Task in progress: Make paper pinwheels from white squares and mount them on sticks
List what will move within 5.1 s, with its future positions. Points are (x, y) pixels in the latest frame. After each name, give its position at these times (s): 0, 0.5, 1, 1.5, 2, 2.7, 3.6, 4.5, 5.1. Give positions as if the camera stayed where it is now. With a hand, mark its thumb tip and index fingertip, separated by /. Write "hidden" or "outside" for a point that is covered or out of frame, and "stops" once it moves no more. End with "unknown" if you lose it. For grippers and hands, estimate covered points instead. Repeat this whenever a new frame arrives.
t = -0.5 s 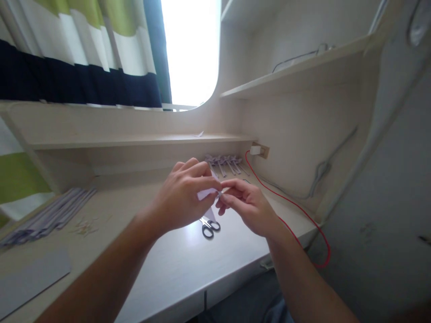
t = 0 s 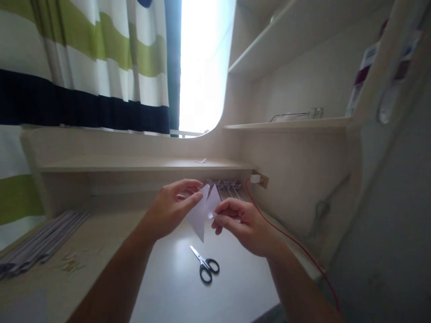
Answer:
white paper pinwheel: (204, 208) (184, 191) (191, 184) (195, 181) (195, 182) (194, 183) (194, 183) (193, 184) (195, 180)
small pin with paper stopper: (211, 215) (191, 191) (195, 186) (195, 186) (197, 189) (196, 192) (196, 192) (196, 189) (197, 186)
left hand: (205, 192)/(204, 187) (175, 185)/(178, 185) (189, 182)/(186, 183) (194, 187)/(194, 185) (194, 193)/(198, 186) (189, 198)/(196, 188) (192, 197)/(191, 187) (190, 196)/(191, 188) (192, 189)/(190, 188)
right hand: (213, 217)/(214, 217) (191, 191)/(189, 192) (195, 185)/(194, 189) (196, 189)/(195, 190) (199, 190)/(197, 190) (201, 193)/(198, 193) (201, 194)/(197, 193) (199, 192)/(196, 190) (199, 190)/(199, 186)

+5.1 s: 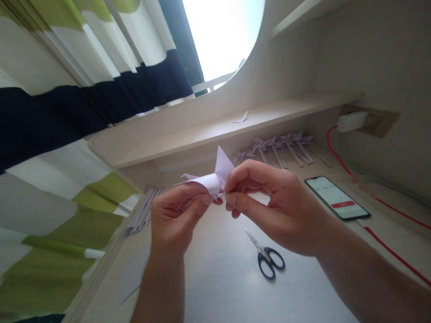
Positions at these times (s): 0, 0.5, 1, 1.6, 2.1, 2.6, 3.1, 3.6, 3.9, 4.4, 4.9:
left hand: (215, 197)/(213, 195) (212, 194)/(211, 192) (211, 190)/(213, 199) (212, 192)/(213, 198) (215, 196)/(215, 191) (221, 200)/(216, 196) (231, 201)/(225, 199) stops
right hand: (228, 200)/(225, 197) (229, 200)/(226, 197) (228, 200)/(225, 196) (230, 200)/(225, 197) (229, 198)/(226, 196) (233, 200)/(228, 198) (236, 198)/(230, 194) (235, 195)/(228, 192) (238, 197)/(226, 185) (237, 195)/(225, 189) (237, 195)/(224, 189)

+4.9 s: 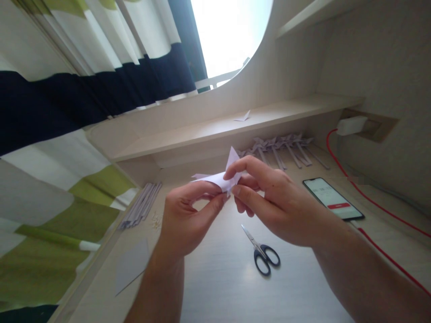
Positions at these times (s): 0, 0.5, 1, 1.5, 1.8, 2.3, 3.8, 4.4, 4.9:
white paper pinwheel: (225, 180) (223, 177) (225, 180) (220, 176) (221, 178) (222, 183) (221, 188) (222, 187) (213, 181)
small pin with paper stopper: (230, 190) (230, 186) (229, 187) (226, 181) (226, 182) (226, 185) (225, 186) (224, 189) (226, 177)
left hand: (230, 197)/(230, 195) (222, 194)/(226, 190) (223, 195)/(229, 190) (219, 188)/(223, 183) (219, 190)/(223, 185) (217, 192)/(223, 189) (214, 190)/(220, 189) (217, 192)/(225, 191) (185, 175)/(181, 170)
right hand: (239, 190)/(227, 183) (233, 180)/(229, 175) (230, 182)/(228, 177) (230, 182)/(231, 176) (228, 183)/(232, 190) (229, 184)/(235, 195) (227, 185)/(234, 199) (226, 188)/(235, 199) (227, 178)/(234, 187)

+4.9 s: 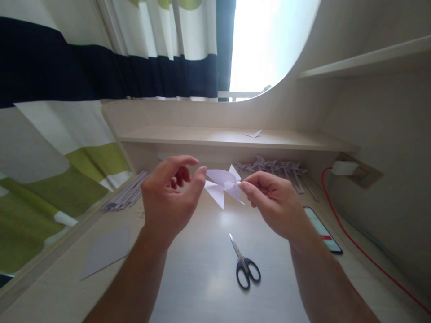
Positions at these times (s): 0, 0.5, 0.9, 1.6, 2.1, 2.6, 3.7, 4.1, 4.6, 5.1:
white paper pinwheel: (225, 183) (226, 181) (232, 179) (241, 179) (239, 184) (236, 182) (237, 186) stops
small pin with paper stopper: (238, 183) (241, 180) (240, 181) (242, 185) (240, 192) (244, 186) (240, 192) stops
left hand: (203, 171)/(201, 166) (214, 175)/(212, 176) (222, 181)/(226, 177) (224, 181)/(236, 177) (218, 186)/(238, 182) (221, 186)/(233, 176) (226, 189)/(236, 182) (227, 191)/(233, 181) stops
right hand: (240, 184)/(242, 194) (245, 180)/(244, 191) (242, 182)/(244, 193) (244, 187)/(244, 194) (246, 197)/(246, 202) (249, 189)/(248, 197) (246, 197)/(245, 204) stops

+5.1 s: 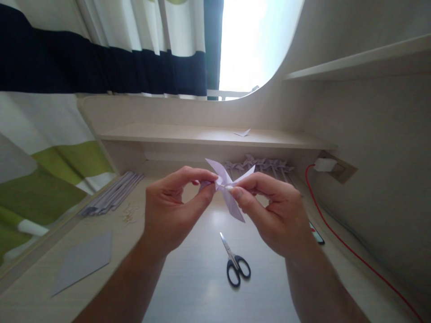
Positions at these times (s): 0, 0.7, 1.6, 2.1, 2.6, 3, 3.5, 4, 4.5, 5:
white paper pinwheel: (225, 185) (224, 184) (223, 187) (222, 187) (215, 176) (214, 181) (213, 178) (222, 178) (222, 181) (224, 181)
left hand: (215, 187)/(219, 177) (216, 189)/(223, 179) (217, 193)/(228, 186) (216, 192)/(224, 190) (206, 178)/(191, 154) (205, 177)/(195, 159) (200, 172)/(195, 168) (211, 183)/(221, 178) (212, 186)/(219, 180) (213, 189)/(223, 181)

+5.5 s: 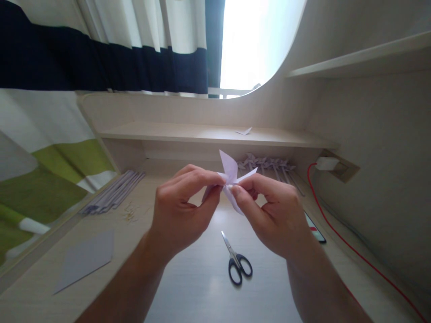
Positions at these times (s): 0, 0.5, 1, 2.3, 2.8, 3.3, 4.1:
white paper pinwheel: (229, 181) (229, 187) (221, 192) (216, 167) (224, 164) (230, 172) (239, 179)
small pin with paper stopper: (230, 187) (231, 192) (224, 194) (227, 174) (234, 174) (238, 181) hidden
left hand: (220, 187)/(231, 184) (221, 193)/(232, 189) (217, 195)/(230, 188) (208, 190)/(204, 162) (210, 164)/(210, 162) (223, 172)/(221, 168) (235, 181)/(232, 173)
right hand: (235, 190)/(237, 202) (235, 194)/(241, 212) (227, 196)/(231, 208) (229, 177)/(229, 184) (235, 176)/(233, 183) (242, 186)/(238, 194) (249, 189)/(246, 199)

